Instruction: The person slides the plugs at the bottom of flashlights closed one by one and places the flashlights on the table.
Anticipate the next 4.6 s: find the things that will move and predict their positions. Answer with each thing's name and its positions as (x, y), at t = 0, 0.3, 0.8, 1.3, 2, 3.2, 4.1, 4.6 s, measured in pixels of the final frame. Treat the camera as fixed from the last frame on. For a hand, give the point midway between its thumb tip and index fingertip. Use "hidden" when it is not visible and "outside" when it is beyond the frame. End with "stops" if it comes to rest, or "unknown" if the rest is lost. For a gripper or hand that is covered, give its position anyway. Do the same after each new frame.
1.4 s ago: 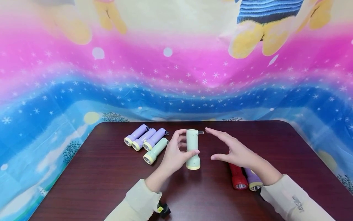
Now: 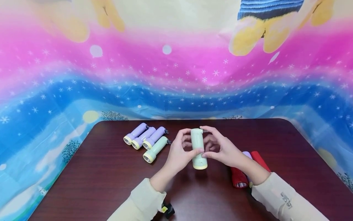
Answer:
mint green flashlight: (199, 149) (198, 148) (200, 149) (200, 149) (200, 150) (199, 153) (200, 156) (194, 157)
left hand: (200, 140) (199, 140) (201, 140) (201, 140) (201, 141) (201, 143) (201, 145) (195, 146)

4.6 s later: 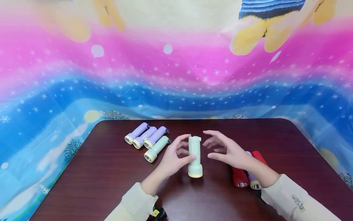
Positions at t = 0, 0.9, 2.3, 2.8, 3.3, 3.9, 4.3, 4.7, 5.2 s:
mint green flashlight: (195, 157) (198, 161) (215, 168) (218, 171) (222, 170) (224, 170) stops
left hand: (196, 146) (200, 150) (219, 159) (222, 161) (226, 161) stops
right hand: (208, 144) (240, 153) (239, 168) stops

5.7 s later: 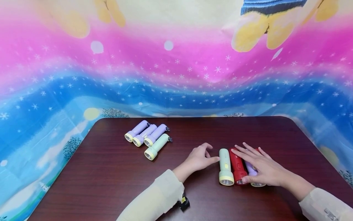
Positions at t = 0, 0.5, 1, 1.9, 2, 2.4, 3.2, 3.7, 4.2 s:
mint green flashlight: (157, 147) (157, 147) (157, 147) (157, 147) (158, 147) (163, 149) stops
left hand: (218, 154) (199, 147) (182, 136) (163, 137) (164, 137) (166, 142) (170, 147) (170, 147) (167, 145)

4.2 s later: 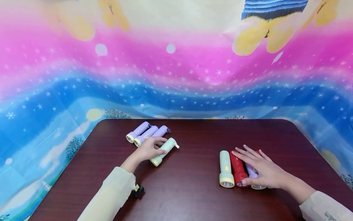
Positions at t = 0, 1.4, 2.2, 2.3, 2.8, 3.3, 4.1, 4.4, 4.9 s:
mint green flashlight: (163, 152) (164, 146) (169, 143) (170, 142) (175, 142) (183, 140) (192, 140) (193, 140) (196, 140)
left hand: (168, 147) (167, 140) (172, 135) (173, 135) (177, 134) (185, 133) (193, 132) (195, 132) (197, 131)
right hand: (240, 167) (240, 168) (239, 162) (238, 160) (231, 149) (220, 141) (206, 133) (204, 132) (202, 132)

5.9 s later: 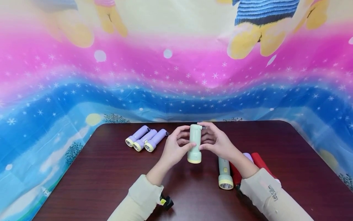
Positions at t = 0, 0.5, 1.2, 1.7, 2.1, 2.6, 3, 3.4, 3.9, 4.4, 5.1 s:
mint green flashlight: (195, 144) (196, 146) (197, 148) (198, 148) (199, 149) (199, 148) (197, 150) (197, 149) (191, 146) (185, 144) (184, 149)
left hand: (195, 135) (196, 137) (197, 140) (197, 139) (199, 140) (199, 140) (198, 141) (198, 141) (192, 138) (186, 136) (185, 141)
right hand: (200, 136) (200, 137) (201, 139) (201, 138) (201, 140) (200, 139) (200, 140) (201, 139) (211, 136) (229, 136) (242, 150)

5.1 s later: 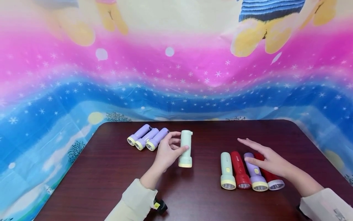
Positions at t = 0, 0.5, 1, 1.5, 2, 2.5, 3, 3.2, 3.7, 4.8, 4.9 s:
mint green flashlight: (186, 149) (191, 155) (199, 162) (204, 166) (208, 169) (211, 170) stops
left hand: (187, 141) (193, 148) (201, 152) (208, 155) (213, 159) (217, 160) (219, 160) (219, 159) (216, 159) (174, 142) (170, 139)
right hand: (245, 150) (242, 160) (239, 162) (237, 164) stops

